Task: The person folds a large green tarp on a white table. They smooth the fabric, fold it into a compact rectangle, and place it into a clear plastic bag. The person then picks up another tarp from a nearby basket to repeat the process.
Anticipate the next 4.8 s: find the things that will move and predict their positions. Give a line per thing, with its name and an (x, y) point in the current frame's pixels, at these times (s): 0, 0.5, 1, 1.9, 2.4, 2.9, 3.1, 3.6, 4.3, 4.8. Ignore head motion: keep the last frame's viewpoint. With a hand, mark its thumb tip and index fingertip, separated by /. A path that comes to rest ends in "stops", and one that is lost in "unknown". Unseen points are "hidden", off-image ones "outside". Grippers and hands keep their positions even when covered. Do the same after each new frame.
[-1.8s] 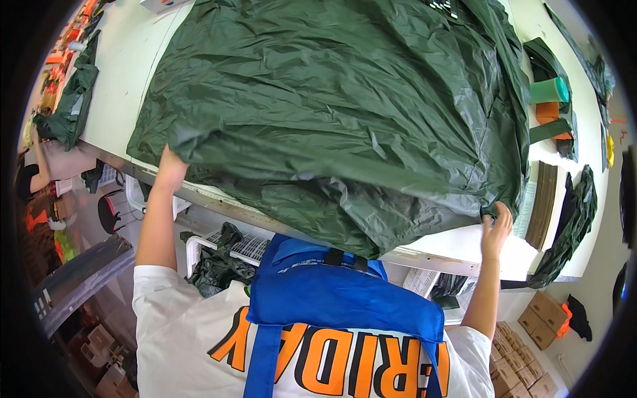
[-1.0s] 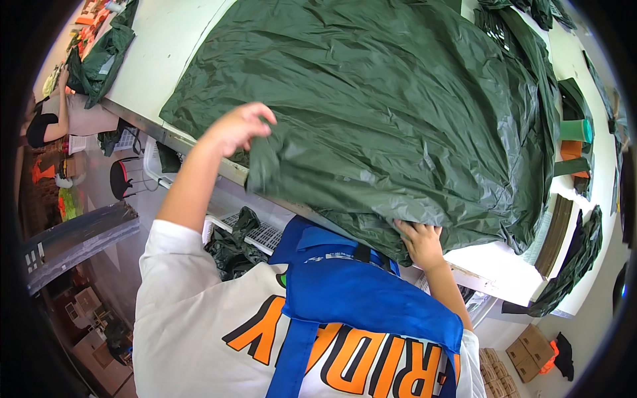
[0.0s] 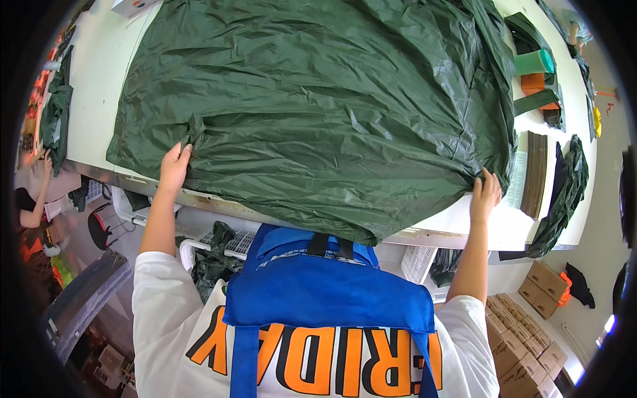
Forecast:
large dark green raincoat-like tarp: (318, 114) (331, 118) (285, 116) (266, 114) (271, 118) (287, 87) (315, 89) (351, 104) (284, 107) (267, 105)
left hand: (187, 146)/(189, 146) (150, 154)/(162, 148) (195, 142)/(191, 148) (144, 158)/(133, 162) (125, 186)/(121, 180) (267, 113)/(270, 84) (277, 119)/(282, 93) (269, 121)/(277, 95) (297, 161)/(300, 129) (164, 66)/(158, 59)
right hand: (477, 180)/(482, 172) (484, 178)/(487, 181) (361, 201)/(367, 174) (388, 248)/(386, 225) (426, 244)/(422, 231) (438, 102)/(448, 104) (478, 150)/(482, 147) (493, 201)/(488, 195) (409, 158)/(415, 133) (401, 168)/(407, 146)

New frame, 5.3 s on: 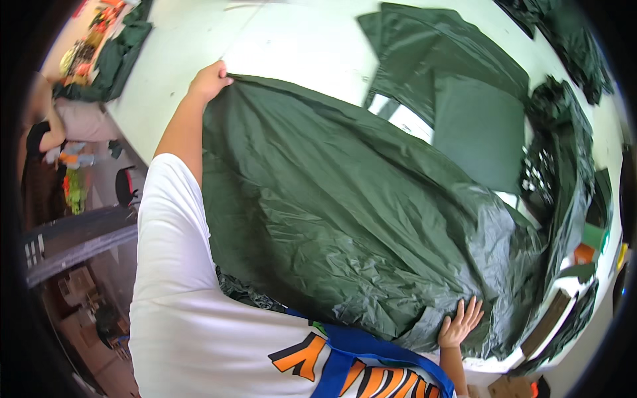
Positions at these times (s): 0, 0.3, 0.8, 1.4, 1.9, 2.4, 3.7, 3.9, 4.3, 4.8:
large dark green raincoat-like tarp: (358, 214) (420, 241) (436, 240) (468, 278) (456, 281) (452, 272) (394, 260) (399, 268) (438, 309) (439, 327)
left hand: (228, 81)/(222, 75) (314, 110)/(322, 85) (512, 259)/(530, 245) (444, 301)/(461, 287) (396, 213)/(411, 203) (531, 215)/(519, 206) (401, 208)/(378, 177) (419, 225)/(418, 208) (458, 333)/(467, 322) (470, 364)/(500, 342)
right hand: (449, 315)/(463, 301) (526, 264)/(542, 253) (610, 198)/(609, 184) (514, 299)/(522, 293) (517, 317)/(521, 313) (506, 308)/(509, 300) (435, 220)/(446, 201) (449, 237)/(475, 205) (493, 342)/(513, 292) (513, 332)/(510, 303)

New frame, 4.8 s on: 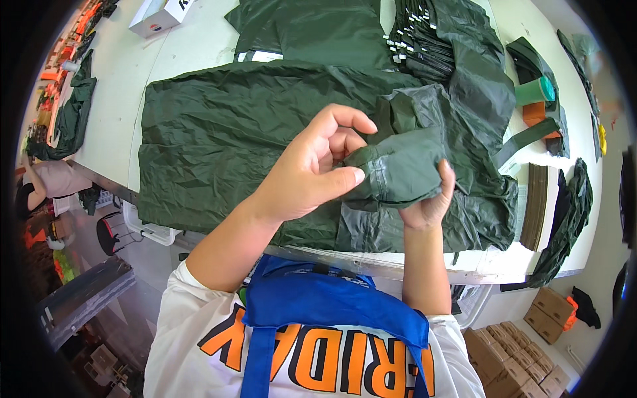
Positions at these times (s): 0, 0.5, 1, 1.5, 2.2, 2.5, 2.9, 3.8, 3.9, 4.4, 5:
large dark green raincoat-like tarp: (309, 154) (319, 151) (315, 147) (328, 149) (334, 150) (380, 158) (380, 152) (329, 155) (328, 155) (332, 150) (329, 141)
small pink thread snips: hidden hidden hidden hidden hidden hidden hidden (411, 207) (407, 207) (405, 208) (491, 143)
left hand: (359, 170)/(370, 124) (385, 227)/(402, 222) (361, 182)/(365, 166) (386, 185)/(377, 202) (377, 189)/(367, 199) (368, 202)/(359, 210) (382, 203)/(374, 208) (388, 194)/(396, 191) (388, 195)/(397, 193) (388, 191)/(381, 180) (390, 175)/(385, 161)
right hand: (448, 164)/(420, 137) (415, 147)/(426, 144) (416, 189)/(430, 147) (406, 191)/(416, 180) (471, 148)/(475, 137) (491, 141)/(495, 148) (471, 135)/(482, 141) (409, 222)/(414, 185) (408, 222)/(413, 187) (412, 215)/(421, 186) (398, 202)/(405, 183)

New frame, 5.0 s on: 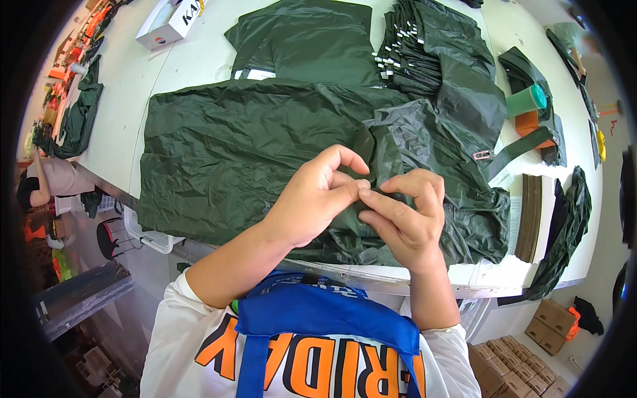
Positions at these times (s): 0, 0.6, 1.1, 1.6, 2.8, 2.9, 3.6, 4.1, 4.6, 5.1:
large dark green raincoat-like tarp: (309, 154) (312, 172) (311, 176) (312, 168) (308, 162) (308, 163) (274, 191) (324, 222) (349, 221) (305, 211)
left hand: (366, 187)/(362, 173) (355, 248)/(383, 225) (304, 165)/(296, 154) (228, 125)/(227, 125) (254, 90)/(255, 82) (250, 90)/(252, 81) (196, 158)/(193, 155) (256, 235)/(248, 204) (262, 225)/(257, 198) (271, 225)/(265, 197)
right hand: (375, 213)/(379, 194) (379, 242)/(400, 192) (326, 227)/(348, 222) (428, 158)/(441, 139) (430, 112)/(437, 111) (429, 112)/(436, 110) (465, 228)/(467, 219) (445, 249)/(442, 235) (506, 215)/(505, 210) (465, 216)/(467, 190)

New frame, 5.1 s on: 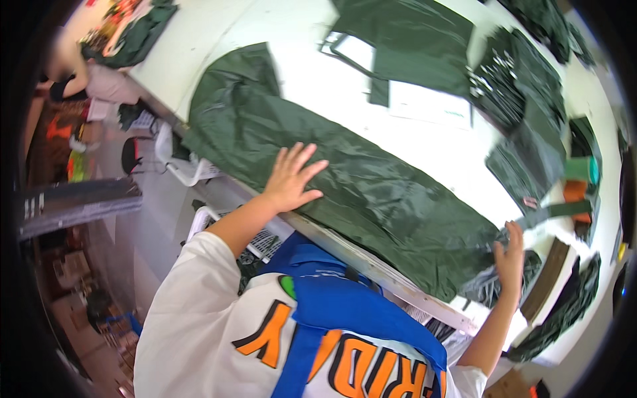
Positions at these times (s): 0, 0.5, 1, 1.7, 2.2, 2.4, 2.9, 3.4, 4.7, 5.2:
large dark green raincoat-like tarp: (358, 189) (312, 167) (287, 147) (301, 145) (352, 174) (375, 191) (413, 205) (447, 224) (398, 194) (341, 161)
left hand: (318, 191)/(323, 162) (246, 106)/(259, 92) (207, 75)/(208, 66) (215, 115)/(212, 115) (328, 207)/(346, 178) (319, 201)/(340, 172) (365, 255)/(402, 231) (438, 161)/(452, 162) (393, 248)/(411, 245) (295, 178)/(293, 150)
right hand: (499, 249)/(508, 225) (455, 235)/(463, 221) (477, 239)/(483, 227) (365, 227)/(353, 203) (388, 230)/(392, 205) (507, 268)/(520, 250) (509, 254)/(515, 239) (507, 253)/(509, 245) (494, 246)/(498, 235) (371, 237)/(380, 208)

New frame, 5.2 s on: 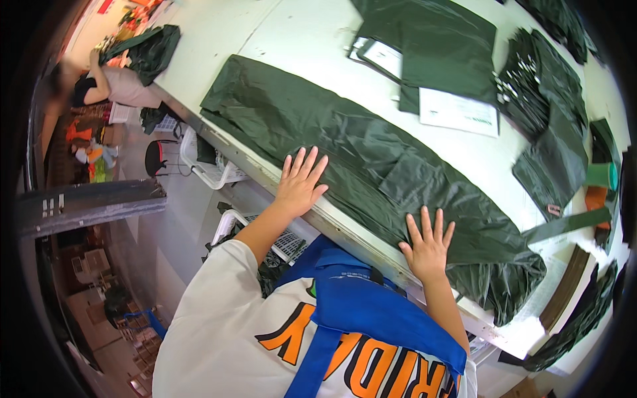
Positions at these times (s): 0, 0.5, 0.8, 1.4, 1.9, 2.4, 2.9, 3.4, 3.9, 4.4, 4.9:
large dark green raincoat-like tarp: (373, 169) (350, 159) (352, 153) (366, 169) (489, 232) (465, 221) (439, 216) (437, 222) (448, 225) (468, 241) (485, 249)
left hand: (328, 185)/(326, 157) (287, 142)/(284, 147) (260, 131)/(255, 136) (299, 68)/(315, 36) (457, 277)/(484, 276) (344, 208)/(352, 184) (330, 178)/(338, 141) (367, 128)/(357, 121) (411, 191)/(433, 161) (521, 230)/(519, 210) (530, 230)/(536, 235)
right hand: (401, 245)/(411, 217) (409, 246)/(414, 223) (401, 241)/(410, 218) (347, 221)/(362, 200) (382, 272)/(384, 254) (540, 271)/(532, 275) (531, 276)/(526, 279) (530, 271)/(524, 276) (518, 283)/(520, 286) (479, 298)/(479, 296) (478, 298)/(489, 293)

